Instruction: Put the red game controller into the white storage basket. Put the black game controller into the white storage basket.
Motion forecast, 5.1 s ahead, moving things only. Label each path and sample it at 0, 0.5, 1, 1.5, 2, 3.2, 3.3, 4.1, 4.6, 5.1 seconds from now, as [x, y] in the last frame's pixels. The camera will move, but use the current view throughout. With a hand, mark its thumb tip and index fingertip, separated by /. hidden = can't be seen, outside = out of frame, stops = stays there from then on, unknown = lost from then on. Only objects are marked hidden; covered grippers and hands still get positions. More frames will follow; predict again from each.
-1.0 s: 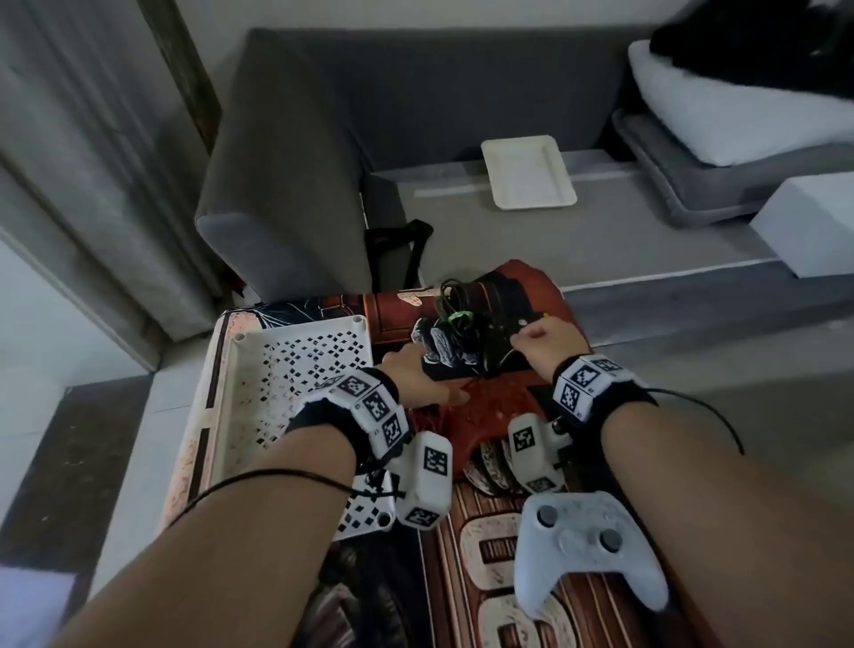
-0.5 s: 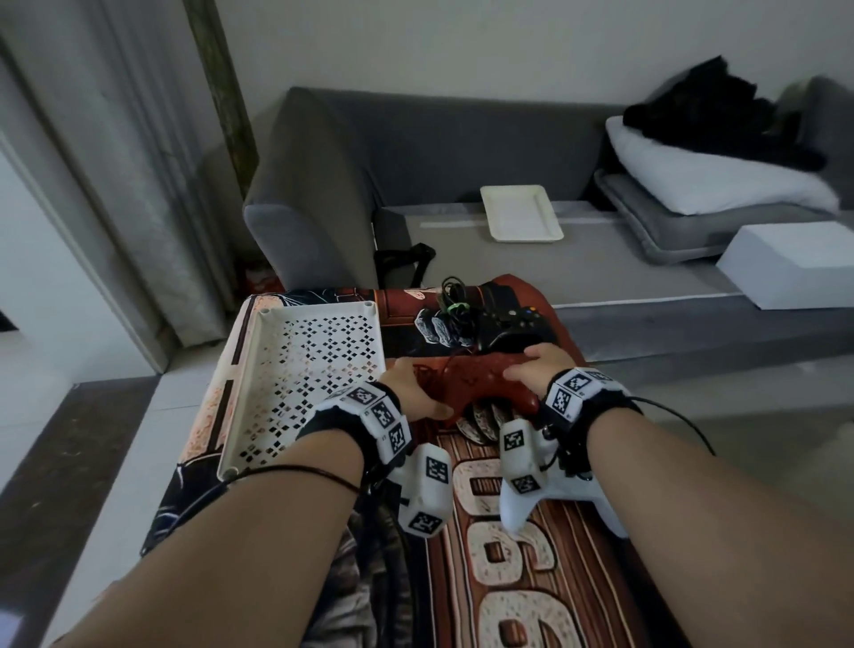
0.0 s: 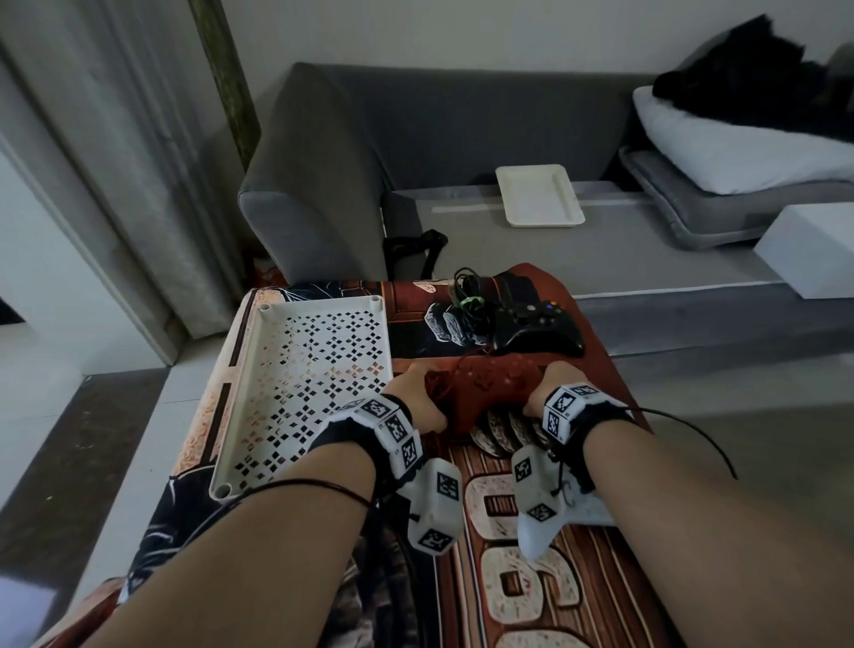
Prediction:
red game controller: [486, 382] [436, 313] [333, 313] [334, 318] [350, 315] [340, 315] stops
black game controller: [535, 325] [535, 325] [535, 325] [535, 325] [535, 325] [527, 322] [524, 318] [374, 328] [321, 356] [326, 358]
left hand: [442, 427]/[434, 370] [375, 335]/[368, 289] [277, 309]/[267, 270] [264, 313]/[254, 275] [345, 291]/[302, 254] [495, 328]/[484, 315] [488, 328]/[482, 315] [327, 346]/[324, 322] [289, 391]/[276, 348] [287, 392]/[282, 352]
right hand: [529, 400]/[545, 379] [479, 341]/[502, 339] [365, 322]/[382, 313] [359, 331]/[383, 323] [434, 307]/[449, 310] [553, 347]/[566, 346] [551, 346]/[564, 345] [397, 355]/[427, 339] [367, 385]/[380, 383] [357, 393]/[370, 391]

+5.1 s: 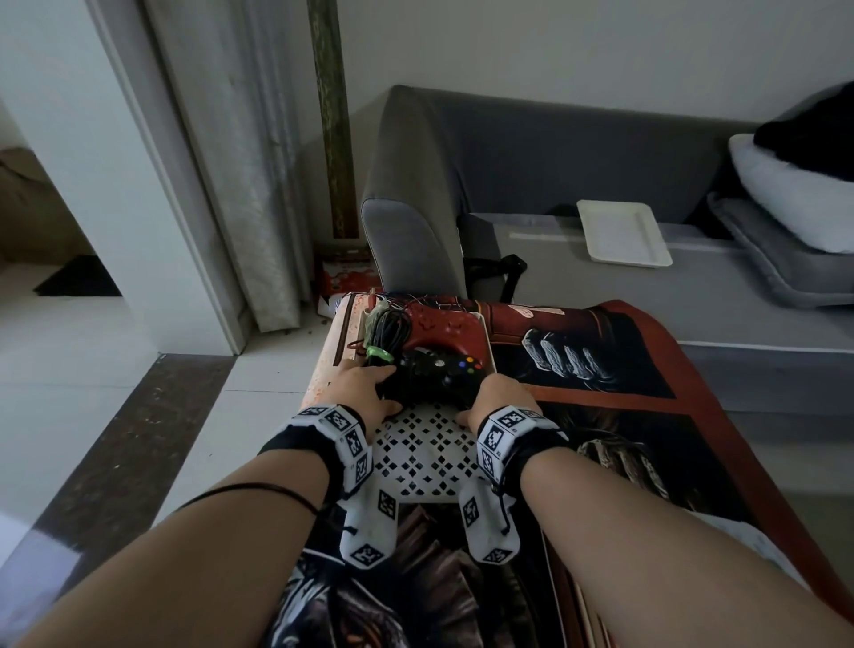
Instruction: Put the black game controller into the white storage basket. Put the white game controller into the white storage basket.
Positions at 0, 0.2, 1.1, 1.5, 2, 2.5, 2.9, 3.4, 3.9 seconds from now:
white game controller: [738, 541] [738, 541] [738, 541] [769, 593] [784, 594] [702, 533] [544, 470] [446, 442] [432, 442]
left hand: [398, 402]/[391, 360] [401, 402]/[392, 361] [576, 432]/[546, 446] [683, 516]/[640, 514] [689, 509]/[643, 514] [622, 456]/[580, 473] [503, 464]/[472, 469] [401, 446]/[392, 436] [393, 467]/[392, 444]
right hand: [465, 414]/[479, 413] [468, 414]/[488, 416] [632, 439]/[654, 459] [820, 544]/[822, 562] [829, 576]/[809, 583] [738, 512]/[742, 531] [569, 451]/[586, 475] [484, 468]/[501, 462] [472, 471]/[488, 464]

